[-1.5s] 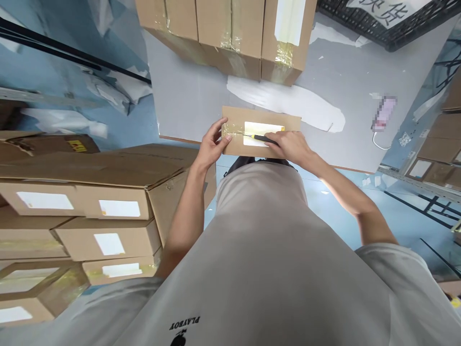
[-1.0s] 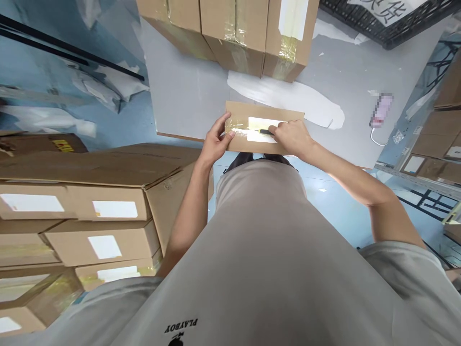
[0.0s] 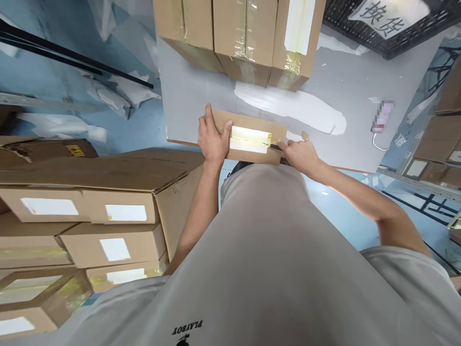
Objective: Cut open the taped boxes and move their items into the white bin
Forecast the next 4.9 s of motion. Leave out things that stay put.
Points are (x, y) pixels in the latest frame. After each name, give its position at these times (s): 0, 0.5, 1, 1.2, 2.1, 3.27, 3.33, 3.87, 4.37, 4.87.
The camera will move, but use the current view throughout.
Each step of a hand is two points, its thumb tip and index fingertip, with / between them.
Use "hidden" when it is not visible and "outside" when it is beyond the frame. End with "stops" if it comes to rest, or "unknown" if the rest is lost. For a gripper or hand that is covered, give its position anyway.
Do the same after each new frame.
small taped cardboard box: (248, 137) (245, 136) (235, 131) (261, 125) (251, 131) stops
black and yellow utility knife: (277, 147) (307, 151) (286, 133) (311, 121) (273, 135) (234, 158) (235, 158) (300, 143) (291, 147) (286, 148)
left hand: (232, 124)/(211, 99) (226, 120)/(208, 97) (194, 110)/(187, 103) (220, 111)/(218, 111) (227, 116)/(228, 105) (229, 120)/(232, 109) (229, 120)/(231, 110) (233, 119)/(231, 99) (282, 139)/(280, 128) (278, 136)/(279, 126)
right hand: (289, 151)/(284, 149) (308, 154)/(307, 153) (277, 130)/(282, 140) (300, 126)/(300, 132) (265, 144)/(272, 126) (234, 170)/(239, 149) (236, 173)/(238, 153) (293, 151)/(303, 133) (289, 156)/(292, 139) (282, 160)/(291, 141)

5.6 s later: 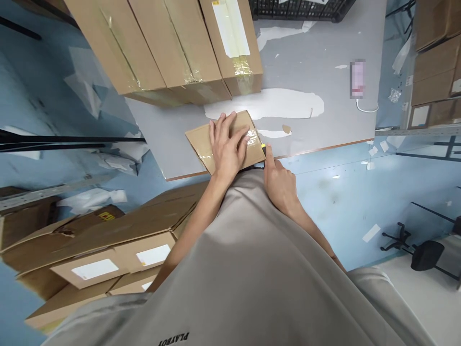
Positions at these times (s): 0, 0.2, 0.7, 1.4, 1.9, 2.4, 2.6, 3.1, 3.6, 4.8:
black and yellow utility knife: (264, 152) (262, 145) (265, 154) (262, 143) (269, 157) (274, 141) (274, 130) (266, 127) (271, 145) (290, 121)
left hand: (250, 138)/(250, 129) (249, 137)/(250, 129) (250, 137)/(251, 126) (249, 137)/(252, 127) (251, 137)/(253, 127) (253, 137)/(252, 128) (253, 137)/(252, 129) (252, 135)/(251, 128) (252, 133)/(250, 123) (221, 147)/(187, 133)
right hand: (270, 168)/(267, 142) (266, 161)/(264, 136) (270, 174)/(268, 145) (264, 165)/(265, 136) (274, 177)/(274, 152) (274, 159)/(269, 137) (269, 145)/(263, 138) (264, 141)/(258, 134) (276, 155)/(269, 137) (287, 128)/(289, 127)

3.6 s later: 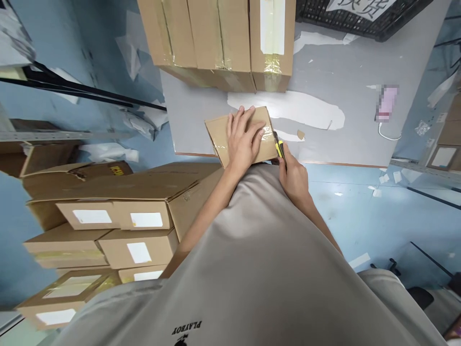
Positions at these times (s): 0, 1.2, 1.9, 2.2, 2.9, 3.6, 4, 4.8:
small taped cardboard box: (241, 136) (238, 138) (242, 138) (231, 140) (267, 128) (259, 129) stops
black and yellow utility knife: (279, 149) (306, 129) (316, 159) (294, 138) (307, 124) (245, 135) (243, 133) (237, 133)
left hand: (265, 133)/(266, 122) (231, 138)/(204, 117) (236, 136)/(209, 115) (214, 139)/(186, 120) (231, 123)/(238, 119) (234, 138)/(235, 121) (236, 138)/(236, 120) (232, 137)/(234, 118)
right hand: (281, 160)/(281, 140) (301, 135)/(304, 135) (316, 165)/(316, 162) (283, 136)/(287, 138) (300, 129)/(302, 134) (245, 140)/(247, 132) (245, 138)/(245, 129) (244, 136)/(241, 129)

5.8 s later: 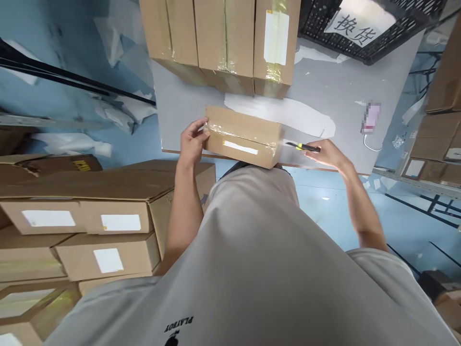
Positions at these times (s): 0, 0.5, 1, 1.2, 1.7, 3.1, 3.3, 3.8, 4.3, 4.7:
small taped cardboard box: (243, 136) (244, 137) (271, 136) (272, 136) (275, 136) (275, 139) (273, 137) (262, 134) (254, 134) (254, 134)
black and yellow utility knife: (305, 147) (293, 142) (307, 122) (304, 123) (243, 151) (239, 166) (290, 154) (301, 154) (296, 151) (292, 147)
right hand: (300, 151)/(301, 153) (281, 137)/(284, 140) (292, 128)/(298, 127) (287, 133)/(296, 124) (248, 162)/(249, 141) (245, 181)/(252, 163) (281, 162)/(290, 150) (297, 160)/(298, 153) unknown

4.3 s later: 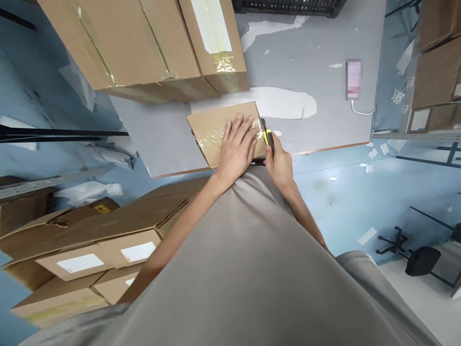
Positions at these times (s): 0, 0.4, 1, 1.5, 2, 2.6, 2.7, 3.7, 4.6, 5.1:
small taped cardboard box: (226, 135) (226, 134) (227, 133) (230, 135) (230, 137) (257, 133) (256, 134) (212, 131) (218, 129) (220, 128)
black and yellow utility knife: (271, 139) (266, 137) (269, 155) (302, 121) (298, 124) stops
left hand: (259, 141)/(263, 126) (258, 141)/(262, 127) (257, 143)/(262, 127) (211, 132)/(192, 114) (173, 142)/(176, 142) (217, 131)/(222, 138) (220, 130)/(225, 136) (174, 142)/(169, 138) (187, 142)/(183, 146) (203, 158)/(203, 161)

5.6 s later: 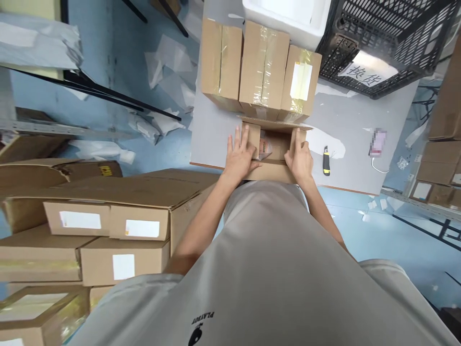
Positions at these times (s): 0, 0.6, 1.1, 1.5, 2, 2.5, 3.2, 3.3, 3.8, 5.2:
small taped cardboard box: (274, 149) (273, 153) (272, 151) (270, 151) (267, 160) stops
pink illustrated packet: (263, 146) (263, 146) (263, 146) (265, 147) (303, 137) hidden hidden hidden hidden (399, 202)
left hand: (265, 166)/(260, 153) (250, 158)/(247, 156) (268, 150)/(270, 148) (263, 147)/(260, 142) (272, 142)/(266, 137) (256, 135)/(254, 129) (258, 152)/(258, 137) (253, 146)/(255, 136) (255, 144)/(258, 140) (293, 152)/(288, 145)
right hand: (290, 151)/(298, 130) (310, 158)/(319, 142) (307, 156)/(315, 140) (289, 162)/(286, 152) (284, 153)/(293, 139) (287, 134)/(287, 120) (276, 147)/(272, 150) (277, 150)/(275, 152) (318, 153)/(299, 158) (337, 150)/(314, 143)

